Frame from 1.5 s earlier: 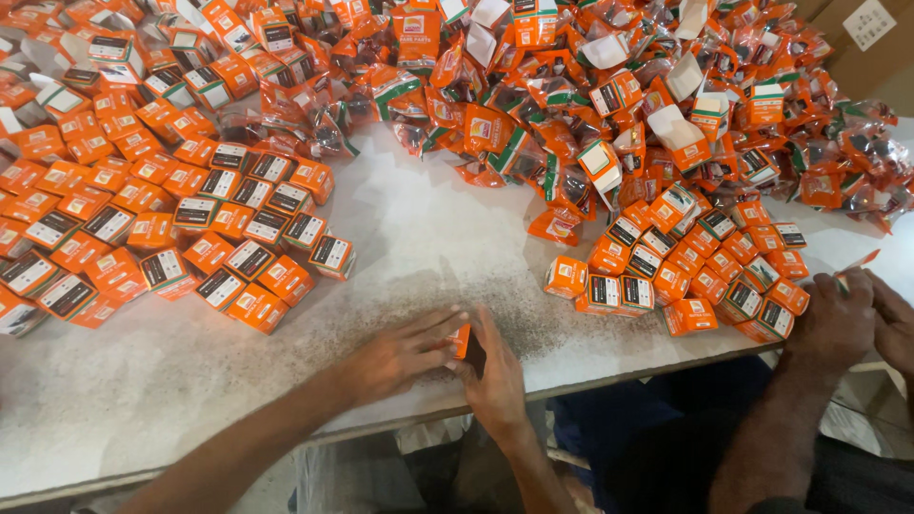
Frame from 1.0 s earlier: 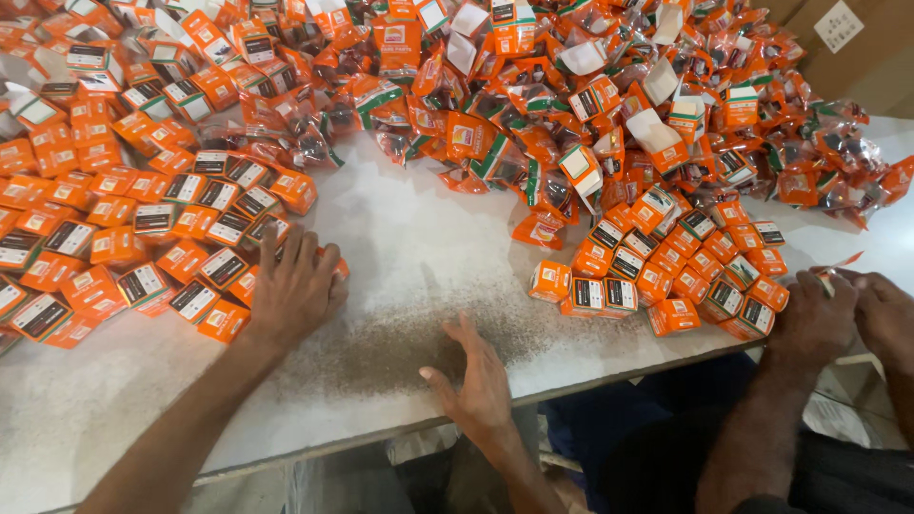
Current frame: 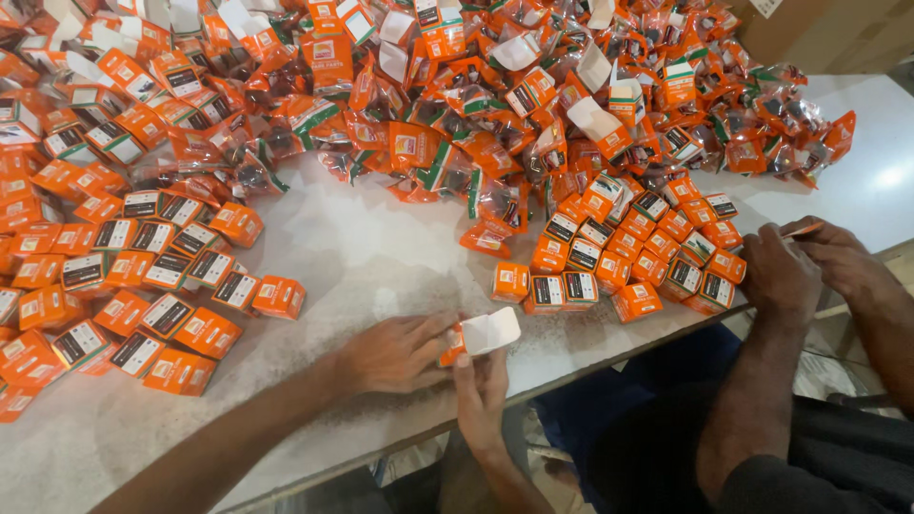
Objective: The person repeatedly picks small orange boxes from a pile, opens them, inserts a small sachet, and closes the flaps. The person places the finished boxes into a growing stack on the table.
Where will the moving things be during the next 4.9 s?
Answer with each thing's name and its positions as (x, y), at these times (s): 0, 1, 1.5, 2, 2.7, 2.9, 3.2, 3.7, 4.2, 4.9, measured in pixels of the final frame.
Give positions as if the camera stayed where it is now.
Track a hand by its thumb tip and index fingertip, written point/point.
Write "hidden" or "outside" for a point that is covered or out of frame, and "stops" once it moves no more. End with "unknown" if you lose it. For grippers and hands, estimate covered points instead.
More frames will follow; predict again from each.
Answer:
small orange box: (476, 338) (407, 347) (411, 356) (406, 353) (394, 352) (395, 352) (399, 357) (408, 359) (415, 363) (236, 350)
clear and orange sachet: hidden (374, 277) (413, 362) (412, 360) (395, 350) hidden hidden hidden hidden hidden
left hand: (436, 366)/(442, 338) (365, 305)/(375, 264) (392, 390)/(404, 366) (403, 359)/(398, 350) (388, 358)/(410, 333) (392, 339)/(405, 341) (405, 346)/(412, 334) (404, 365)/(411, 341) (399, 381)/(404, 361) outside/(60, 47)
right hand: (462, 352)/(478, 318) (408, 378)/(432, 330) (432, 380)/(432, 336) (407, 381)/(429, 335) (413, 377)/(406, 340) (413, 377)/(404, 342) (413, 375)/(405, 346) (408, 376)/(420, 347) (412, 376)/(437, 341) (392, 387)/(441, 319)

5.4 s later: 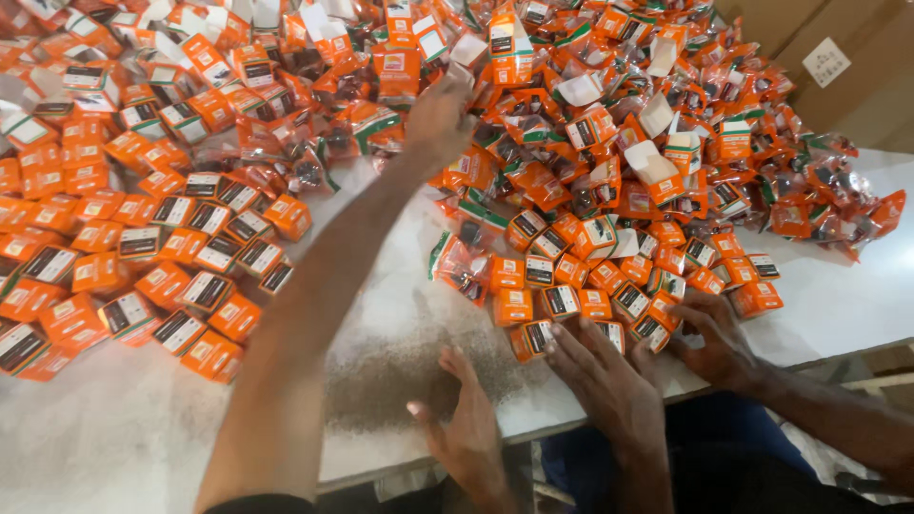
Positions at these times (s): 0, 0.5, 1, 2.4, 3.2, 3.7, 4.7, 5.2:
small orange box: (457, 81) (554, 128) (474, 361) (443, 377) (427, 370) (435, 381) (300, 354) (267, 319)
clear and orange sachet: (457, 266) (457, 266) (457, 266) (435, 387) (416, 381) hidden hidden hidden
left hand: (470, 117)/(469, 91) (555, 162)/(546, 116) (437, 344)/(467, 313) (430, 381)/(435, 363) (410, 349)/(426, 359) (426, 404)/(434, 373) (315, 369)/(309, 330) (360, 351)/(352, 322)
right hand: (557, 367)/(533, 329) (490, 394)/(501, 346) (446, 387)/(478, 349) (420, 399)/(442, 366) (422, 396)/(437, 361) (425, 393)/(464, 367) (416, 403)/(477, 339) (417, 399)/(455, 341)

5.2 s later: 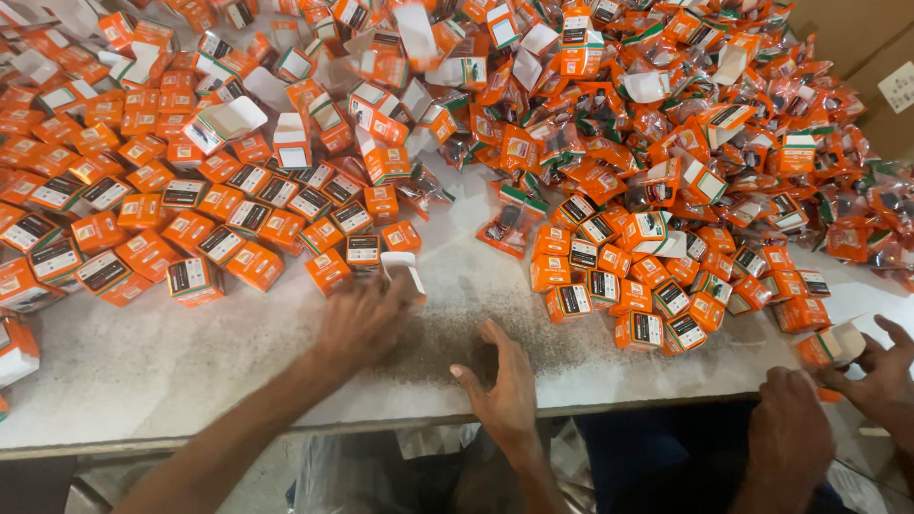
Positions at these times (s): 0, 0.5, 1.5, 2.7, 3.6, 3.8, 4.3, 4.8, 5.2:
small orange box: (403, 277) (483, 345) (478, 350) (473, 342) (468, 344) (473, 349) (479, 352) (438, 309) (275, 190)
clear and orange sachet: (511, 220) (513, 224) (477, 353) (472, 345) hidden hidden hidden hidden hidden
left hand: (404, 318)/(400, 289) (493, 241)/(492, 220) (456, 384)/(464, 374) (466, 346)/(462, 318) (466, 338)/(468, 331) (460, 349)/(474, 328) (460, 367)/(471, 347) (423, 330)/(432, 313) (399, 183)/(394, 138)
right hand: (454, 369)/(496, 319) (458, 374)/(488, 331) (472, 367)/(484, 337) (460, 374)/(486, 332) (456, 370)/(473, 340) (456, 369)/(477, 340) (457, 369)/(495, 353) (456, 368)/(508, 322) (454, 367)/(504, 320)

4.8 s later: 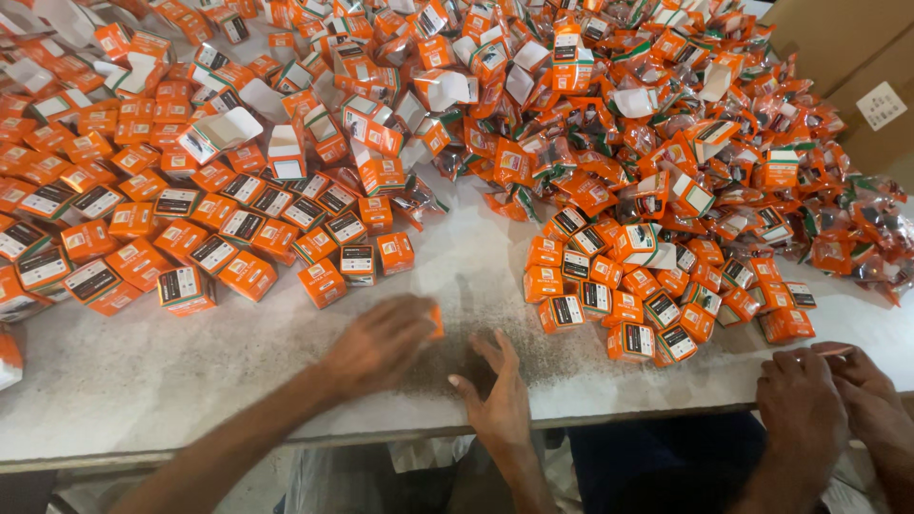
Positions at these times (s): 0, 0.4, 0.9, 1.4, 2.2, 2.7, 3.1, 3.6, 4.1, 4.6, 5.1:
small orange box: (323, 283) (323, 283) (323, 283) (323, 283) (323, 283) (323, 283) (323, 283) (323, 283) (323, 283) (323, 283) (299, 274)
small orange box: (431, 320) (270, 202) stops
small orange box: (380, 171) (389, 164) (519, 350) (473, 351) (475, 357) (476, 355) (468, 349) (466, 352) (468, 361) (475, 360) (399, 318)
clear and orange sachet: (418, 201) (418, 201) (418, 201) (441, 209) (469, 368) (471, 358) hidden hidden hidden hidden hidden
left hand: (416, 341)/(425, 324) (394, 195)/(389, 150) (472, 346)/(507, 319) (445, 217)/(451, 202) (456, 393)/(468, 350) (469, 350)/(460, 328) (462, 341)/(462, 336) (462, 344)/(463, 342) (450, 378)/(468, 352) (448, 382)/(457, 367) (362, 303)/(373, 265)
right hand: (450, 379)/(501, 333) (448, 378)/(497, 331) (494, 362)/(506, 332) (463, 372)/(482, 338) (467, 385)/(483, 346) (454, 380)/(484, 344) (455, 378)/(478, 345) (457, 376)/(472, 349) (458, 374)/(496, 341) (458, 377)/(501, 329) (451, 380)/(497, 329)

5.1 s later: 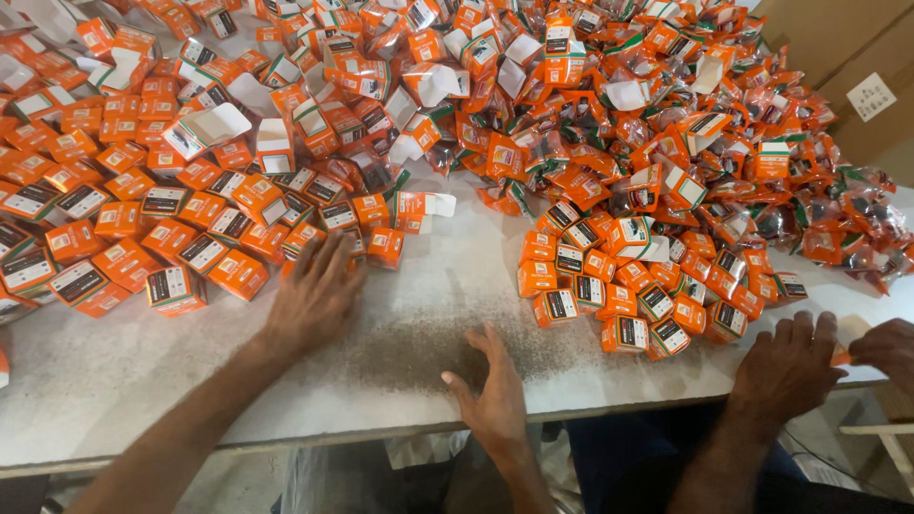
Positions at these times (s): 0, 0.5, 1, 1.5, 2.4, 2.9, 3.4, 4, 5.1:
small orange box: (393, 314) (319, 274) stops
small orange box: (417, 210) (438, 210) (478, 338) (473, 347) (471, 347) (469, 348) (471, 353) (466, 344) (466, 356)
clear and orange sachet: (504, 198) (504, 198) (515, 204) (481, 258) (467, 355) (456, 343) (467, 352) hidden hidden
left hand: (356, 300)/(366, 261) (437, 223)/(447, 191) (511, 222)/(515, 200) (474, 265)/(474, 249) (450, 363)/(467, 340) (461, 354)/(459, 311) (445, 350)/(465, 335) (464, 338)/(469, 325) (447, 372)/(465, 349)
right hand: (446, 375)/(491, 324) (457, 367)/(503, 322) (465, 362)/(495, 332) (460, 369)/(489, 334) (452, 377)/(478, 337) (450, 373)/(481, 337) (449, 374)/(472, 340) (451, 374)/(478, 338) (453, 371)/(493, 354)

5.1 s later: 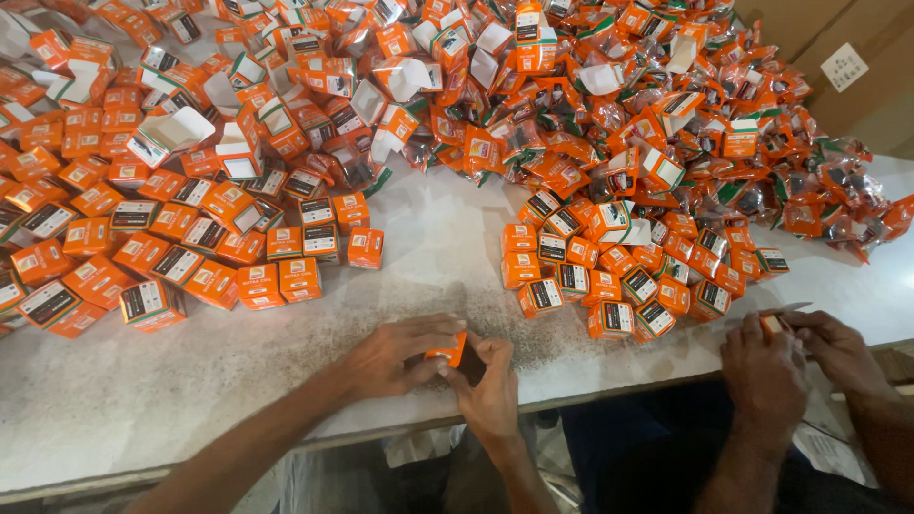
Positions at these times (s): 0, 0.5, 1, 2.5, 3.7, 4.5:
small orange box: (454, 351) (460, 353) hidden hidden (317, 270) (317, 270)
small orange box: (238, 151) (238, 151) (238, 151) (459, 338) stops
clear and orange sachet: (366, 174) (366, 174) (366, 174) (408, 200) (452, 352) (458, 348)
left hand: (436, 368)/(453, 344) (433, 378)/(445, 360) (351, 278)/(355, 249) (395, 207)/(397, 188) (430, 368)/(464, 335) (456, 347)/(456, 316)
right hand: (442, 367)/(482, 347) (441, 367)/(480, 339) (439, 365)/(491, 315) (445, 357)/(475, 319) (447, 370)/(473, 334) (447, 363)/(472, 328)

